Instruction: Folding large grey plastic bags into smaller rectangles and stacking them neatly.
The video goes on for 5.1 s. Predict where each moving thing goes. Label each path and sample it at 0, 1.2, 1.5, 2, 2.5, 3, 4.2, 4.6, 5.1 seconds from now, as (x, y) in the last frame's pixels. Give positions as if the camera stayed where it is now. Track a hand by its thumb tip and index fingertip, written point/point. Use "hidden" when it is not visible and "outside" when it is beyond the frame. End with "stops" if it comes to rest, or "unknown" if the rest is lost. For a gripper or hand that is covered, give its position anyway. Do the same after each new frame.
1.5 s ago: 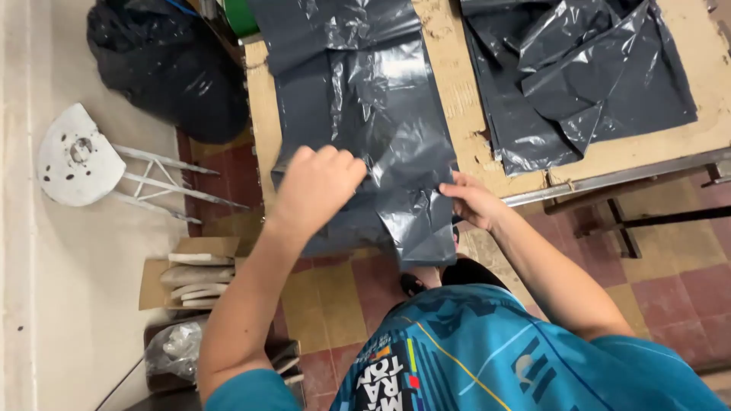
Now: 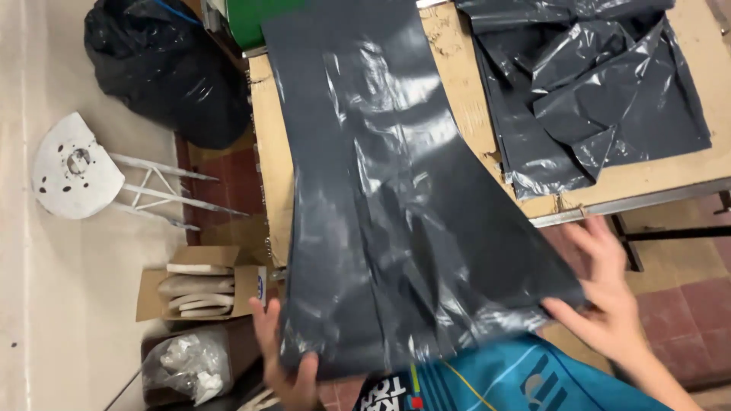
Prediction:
grey plastic bag: (388, 205) (379, 120) (388, 133) (381, 153) (379, 162) (379, 160) (373, 189) stops
grey plastic bag: (583, 80) (583, 80) (583, 80) (583, 80) (583, 80) (583, 80) (501, 79) (490, 73) (506, 143)
left hand: (314, 359)/(306, 351) (375, 96)/(362, 85) (280, 96)/(317, 96) (321, 150)/(296, 134) (354, 153)/(328, 131) (351, 227)/(337, 193) (484, 132)/(464, 132) (523, 114)/(510, 118) (510, 215)/(489, 209)
right hand: (548, 298)/(557, 294) (406, 48)/(405, 27) (428, 91)/(427, 87) (437, 176)/(429, 149) (402, 131)/(414, 94) (412, 170)/(419, 136) (662, 101)/(702, 90) (653, 86)/(664, 85) (690, 201)/(707, 191)

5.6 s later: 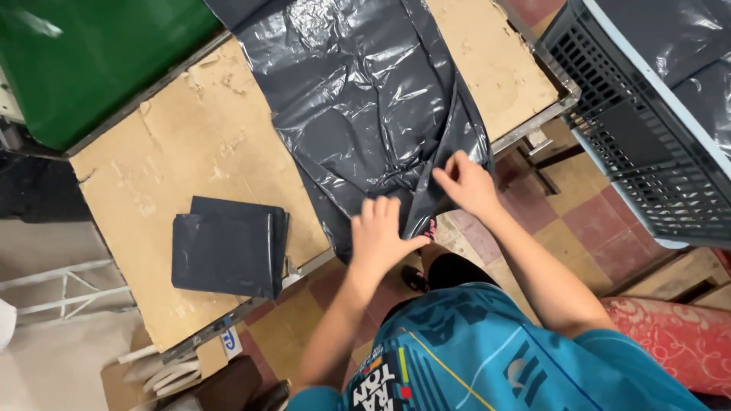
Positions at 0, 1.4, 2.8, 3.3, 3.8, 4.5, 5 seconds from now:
grey plastic bag: (360, 108) (372, 134) (406, 159) (362, 82) (360, 80) (367, 119) (371, 113)
left hand: (426, 246)/(397, 203) (394, 272)/(399, 274) (273, 272)/(300, 226) (279, 72)/(250, 74) (365, 72)/(346, 48) (266, 130)/(282, 125) (303, 181)/(302, 164)
right hand: (432, 172)/(447, 174) (513, 222)/(507, 219) (575, 87)/(540, 92) outside outside (435, 56)/(434, 56) (448, 85)/(437, 74)

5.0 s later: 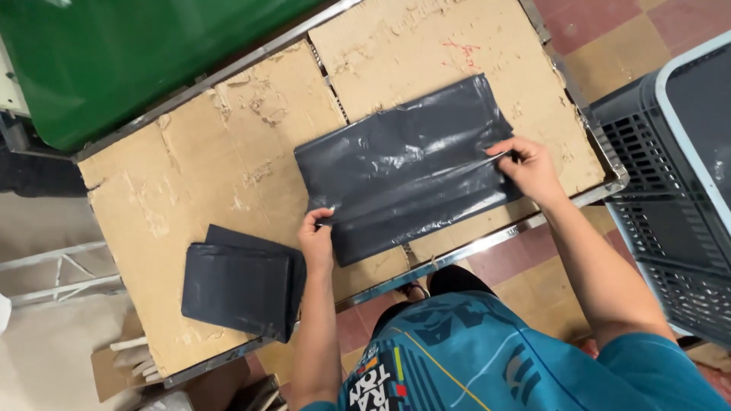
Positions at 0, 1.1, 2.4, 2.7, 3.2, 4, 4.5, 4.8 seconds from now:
grey plastic bag: (242, 284) (242, 284) (255, 269) (240, 283) (267, 267) outside hidden hidden
grey plastic bag: (409, 169) (469, 162) (415, 211) (295, 241) (269, 262) outside (699, 121) (699, 121)
left hand: (328, 228)/(330, 213) (402, 125)/(426, 166) (190, 284)/(187, 277) (192, 266)/(176, 261) (225, 256)/(203, 243) (305, 217)/(303, 215) (265, 213)/(264, 213) (243, 214)/(246, 214)
right hand: (499, 163)/(489, 151) (492, 214)/(486, 217) (432, 212)/(432, 199) (316, 253)/(324, 247) (279, 271)/(292, 234) outside (719, 116)/outside (464, 55)/(490, 31)

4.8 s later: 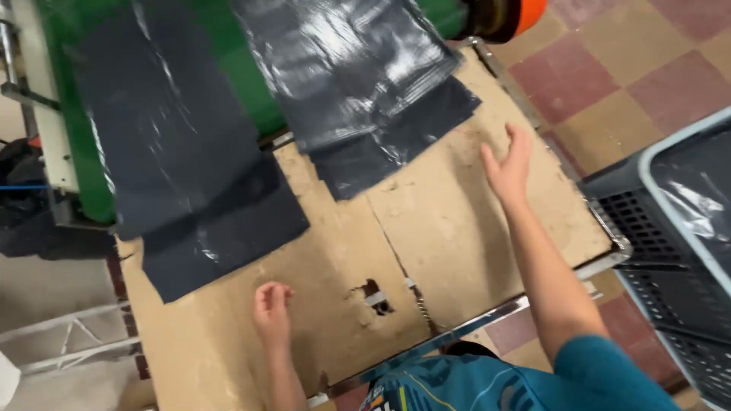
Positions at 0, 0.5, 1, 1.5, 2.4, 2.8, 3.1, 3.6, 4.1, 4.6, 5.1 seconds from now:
grey plastic bag: (360, 86) (351, 98) (364, 113) (378, 130) (431, 266) outside (446, 244) (416, 190) (417, 195) (429, 234) (432, 236)
grey plastic bag: (183, 154) (188, 190) (199, 198) stops
left hand: (278, 287)/(280, 286) (301, 231)/(276, 219) (323, 196)/(305, 186) (405, 269)/(396, 257) (372, 397)/(368, 405) outside (319, 262)/(317, 231) (337, 182)/(310, 164) (348, 170)/(380, 170) (339, 235)/(327, 229) (409, 229)/(382, 204)
right hand: (485, 146)/(507, 126) (451, 105)/(463, 93) (465, 165)/(476, 146) (433, 203)/(452, 197) (540, 349)/(537, 332) outside (552, 158)/(539, 149) (429, 113)/(452, 88) (430, 114)/(434, 105) (528, 223)/(512, 221) (420, 214)/(428, 176)

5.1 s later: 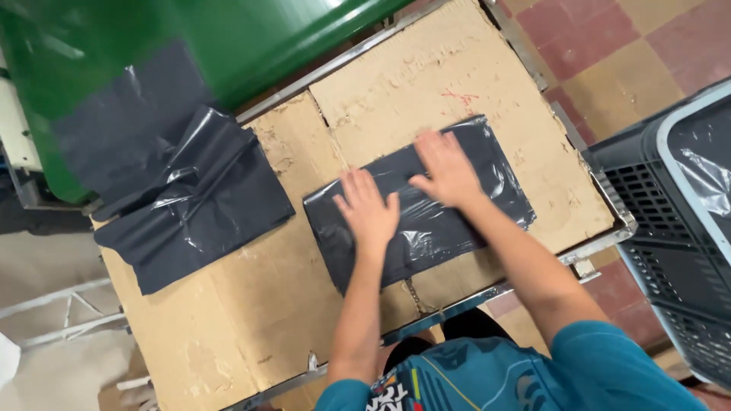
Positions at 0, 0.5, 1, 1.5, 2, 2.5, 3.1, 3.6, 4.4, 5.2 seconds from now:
grey plastic bag: (419, 205) (414, 200) (421, 213) (449, 191) (457, 187) stops
grey plastic bag: (174, 171) (174, 171) (174, 171) (174, 171) (174, 171) (168, 173) (165, 178) (168, 221) outside (244, 252)
left hand: (395, 197)/(365, 171) (390, 272)/(356, 238) (421, 294)/(413, 294) (394, 194)/(385, 196) (314, 221)/(303, 213) (222, 265)/(200, 249) (169, 291)/(158, 279) (282, 331)/(282, 311) outside (148, 255)/(150, 265)
right hand: (407, 181)/(416, 139) (422, 206)/(429, 168) (430, 300)/(418, 275) (491, 228)/(487, 232) (365, 193)/(370, 179) (230, 193)/(252, 180) (207, 193)/(216, 187) (205, 279)/(220, 257) outside (271, 191)/(272, 177)

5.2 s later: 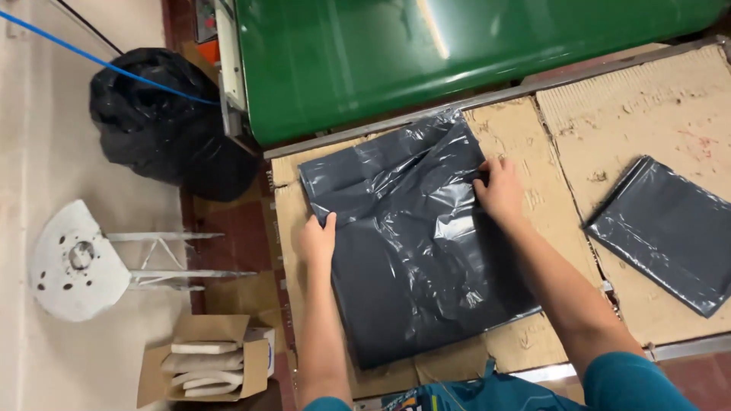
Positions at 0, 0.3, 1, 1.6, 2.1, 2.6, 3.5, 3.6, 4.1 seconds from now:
grey plastic bag: (411, 240) (418, 236) (421, 237) (436, 283) (450, 290) (430, 289) (475, 304) (481, 300) (512, 316)
left hand: (333, 215)/(325, 227) (387, 206)/(366, 171) (421, 223)/(406, 199) (334, 270)/(346, 265) (417, 269)/(395, 247) (364, 310)/(331, 295) (426, 273)/(433, 288) (421, 275)/(420, 275) (462, 296)/(450, 285)
right hand: (476, 184)/(483, 170) (439, 163)/(419, 136) (431, 148)/(421, 126) (500, 296)/(496, 294) (453, 322)/(441, 272) (472, 256)/(486, 227) (495, 344)/(491, 358) (505, 319)/(498, 334) (516, 332)/(514, 330)

